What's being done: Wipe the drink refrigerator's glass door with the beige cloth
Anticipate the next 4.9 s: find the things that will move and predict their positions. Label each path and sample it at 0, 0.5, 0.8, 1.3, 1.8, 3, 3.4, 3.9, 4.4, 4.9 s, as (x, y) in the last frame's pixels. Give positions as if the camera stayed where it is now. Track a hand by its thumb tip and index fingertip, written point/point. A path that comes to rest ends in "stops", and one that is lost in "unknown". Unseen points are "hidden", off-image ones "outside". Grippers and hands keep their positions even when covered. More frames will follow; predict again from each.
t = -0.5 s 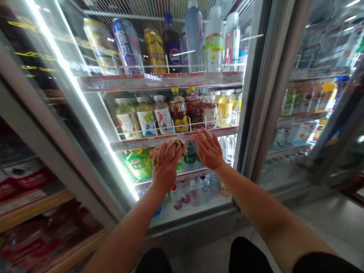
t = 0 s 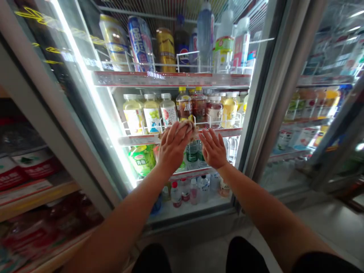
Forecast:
beige cloth: (185, 127) (168, 121) (166, 139) (155, 151) (160, 170) (173, 151) (172, 129) (183, 121) (166, 118) (160, 145)
left hand: (183, 139)/(193, 127) (167, 134)/(174, 122) (161, 147)/(171, 137) (151, 160)/(161, 150) (155, 180)/(166, 173) (171, 162)/(180, 152) (171, 142)/(179, 132) (181, 134)/(188, 122) (165, 129)/(173, 117) (156, 151)/(167, 145)

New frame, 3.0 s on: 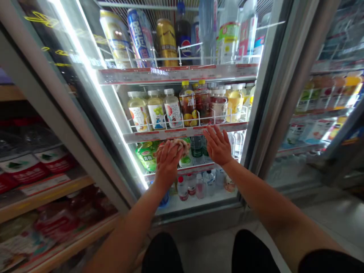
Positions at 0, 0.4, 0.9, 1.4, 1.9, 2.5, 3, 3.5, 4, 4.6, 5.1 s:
beige cloth: (177, 146) (175, 124) (187, 116) (169, 114) (164, 141) (138, 131) (130, 117) (146, 90) (175, 93) (188, 122) (193, 135)
left hand: (175, 157)/(184, 147) (175, 138)/(182, 127) (184, 129)/(191, 117) (169, 124)/(176, 112) (160, 147)/(171, 141) (139, 141)/(144, 131) (132, 131)/(135, 116) (147, 104)/(150, 90) (177, 109)/(182, 97) (195, 138)/(198, 123) (170, 144)/(170, 129)

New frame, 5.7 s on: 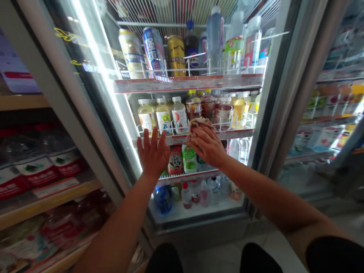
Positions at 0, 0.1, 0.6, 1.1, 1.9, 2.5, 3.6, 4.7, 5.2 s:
beige cloth: (199, 125) (197, 115) (191, 102) (178, 109) (209, 109) (214, 122) (236, 129) (199, 111) (175, 97)
right hand: (192, 145)/(188, 140) (192, 137)/(184, 128) (188, 124)/(177, 105) (179, 127)/(164, 114) (206, 127)/(195, 112) (214, 138)/(201, 129) (231, 142)/(225, 131) (200, 129)/(185, 120) (177, 121)/(161, 106)

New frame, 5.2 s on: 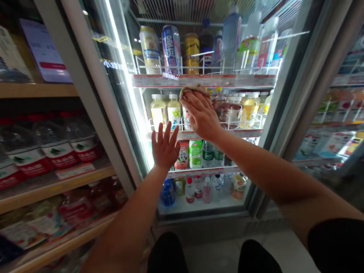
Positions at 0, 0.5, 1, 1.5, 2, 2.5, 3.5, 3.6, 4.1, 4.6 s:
beige cloth: (192, 93) (177, 89) (184, 100) (207, 103) (231, 98) (249, 115) (199, 153) (199, 144) (196, 136) (198, 139)
right hand: (191, 116)/(178, 101) (177, 111)/(161, 99) (186, 117)/(171, 109) (206, 122)/(191, 114) (227, 116)/(216, 104) (242, 133)/(238, 122) (202, 166)/(190, 160) (202, 160)/(190, 154) (196, 154)/(186, 146) (198, 155)/(187, 147)

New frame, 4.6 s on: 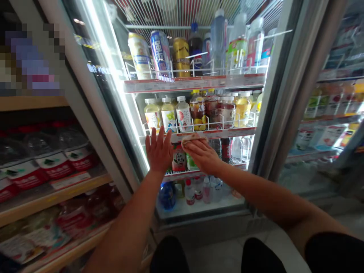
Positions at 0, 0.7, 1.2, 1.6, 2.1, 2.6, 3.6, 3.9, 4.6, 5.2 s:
beige cloth: (193, 141) (216, 139) (237, 136) (251, 126) (251, 108) (221, 110) (193, 116) (186, 121) (178, 107) (178, 67)
right hand: (193, 156)/(182, 149) (216, 154)/(205, 146) (234, 149)/(229, 138) (242, 142)/(242, 130) (242, 125)/(239, 109) (219, 126)/(209, 113) (193, 133)/(179, 125) (189, 134)/(173, 127) (180, 125)/(165, 116) (178, 94)/(161, 80)

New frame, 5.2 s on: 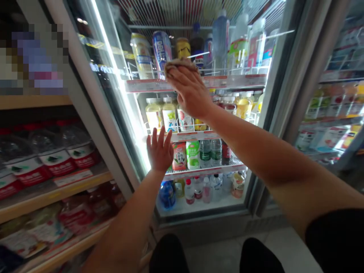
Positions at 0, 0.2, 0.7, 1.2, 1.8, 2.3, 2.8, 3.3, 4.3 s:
beige cloth: (179, 67) (167, 91) (193, 97) (227, 93) (243, 120) (237, 147) (231, 124) (213, 123) (183, 143)
right hand: (179, 94)/(163, 80) (171, 107)/(157, 100) (196, 114)/(180, 104) (221, 113)/(210, 100) (239, 132)/(232, 120) (238, 158)/(226, 154) (227, 141)/(219, 129) (212, 140)/(202, 128) (188, 159)/(176, 155)

